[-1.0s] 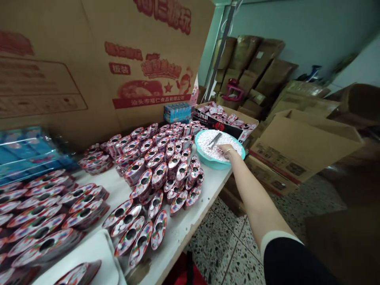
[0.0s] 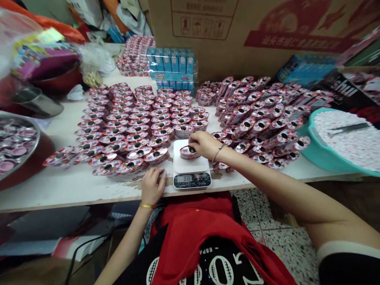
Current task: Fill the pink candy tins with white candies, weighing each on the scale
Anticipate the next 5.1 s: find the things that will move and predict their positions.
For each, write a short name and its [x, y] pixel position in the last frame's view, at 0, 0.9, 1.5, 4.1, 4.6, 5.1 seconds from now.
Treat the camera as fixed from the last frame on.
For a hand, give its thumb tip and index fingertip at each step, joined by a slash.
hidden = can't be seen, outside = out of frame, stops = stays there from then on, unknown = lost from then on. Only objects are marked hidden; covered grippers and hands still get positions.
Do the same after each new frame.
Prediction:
left hand: [165, 174]/[165, 171] [165, 173]/[165, 171] [192, 159]/[192, 143] [167, 174]/[166, 168] [165, 179]/[165, 171] [164, 179]/[164, 172]
right hand: [190, 144]/[190, 147] [192, 142]/[195, 141] [251, 136]/[245, 138] unknown

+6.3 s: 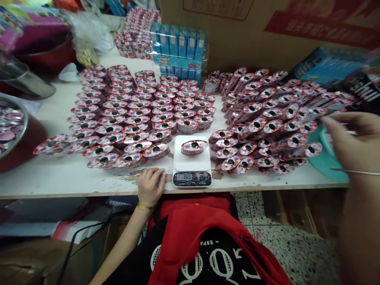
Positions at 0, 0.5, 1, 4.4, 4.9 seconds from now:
left hand: [164, 175]/[164, 170] [164, 175]/[164, 169] [164, 174]/[164, 169] [161, 162]/[157, 156] [163, 177]/[163, 172]

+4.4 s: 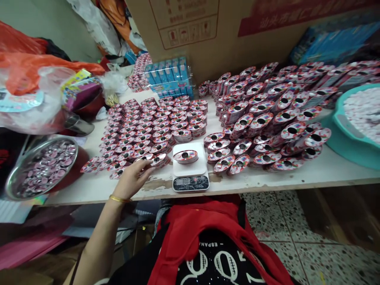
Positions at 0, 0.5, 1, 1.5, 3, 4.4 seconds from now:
left hand: [154, 169]/[154, 165] [162, 183]/[163, 179] [162, 184]/[163, 179] [163, 183]/[164, 178] [176, 167]/[181, 160] [174, 168]/[179, 164]

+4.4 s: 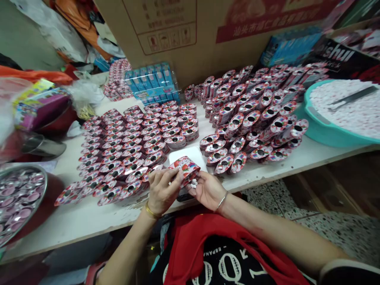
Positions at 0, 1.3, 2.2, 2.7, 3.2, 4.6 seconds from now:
pink oval candy tin: [185, 170] [185, 164] [185, 90] hidden hidden hidden
pink oval candy tin: hidden hidden hidden hidden [185, 99] [178, 168]
handful of white candies: [194, 184] [221, 202] hidden hidden [244, 184] hidden
left hand: [177, 177]/[183, 172] [158, 166]/[157, 161] [184, 94]/[187, 89] [193, 87]/[190, 83] [180, 108]/[182, 94] [160, 195]/[158, 187]
right hand: [193, 171]/[189, 171] [214, 192]/[215, 195] unknown

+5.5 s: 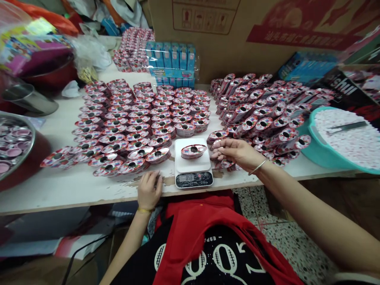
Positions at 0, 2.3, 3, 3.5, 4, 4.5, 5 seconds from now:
left hand: [161, 178]/[161, 171] [194, 165]/[194, 148] [168, 177]/[166, 170] [170, 176]/[168, 168] [193, 156]/[189, 139] [178, 146]/[175, 138] [198, 154]/[201, 140]
right hand: [216, 149]/[216, 147] [314, 122]/[319, 125] [247, 152]/[246, 147] [278, 174]/[279, 169] [271, 178]/[269, 173] [266, 175]/[265, 171] [260, 173]/[258, 170]

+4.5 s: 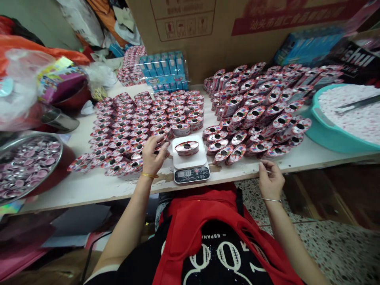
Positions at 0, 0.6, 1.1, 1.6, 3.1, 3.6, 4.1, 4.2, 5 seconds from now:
pink oval candy tin: [187, 148] [189, 146] [199, 70] hidden hidden hidden hidden hidden hidden
left hand: [167, 144]/[166, 137] [189, 150]/[191, 137] [196, 75]/[199, 67] [205, 98]/[210, 90] [163, 162]/[163, 156] [164, 165]/[164, 160] [167, 169]/[168, 165] [166, 169]/[168, 165] [164, 175]/[166, 170]
right hand: [261, 165]/[261, 161] [256, 164]/[256, 162] stops

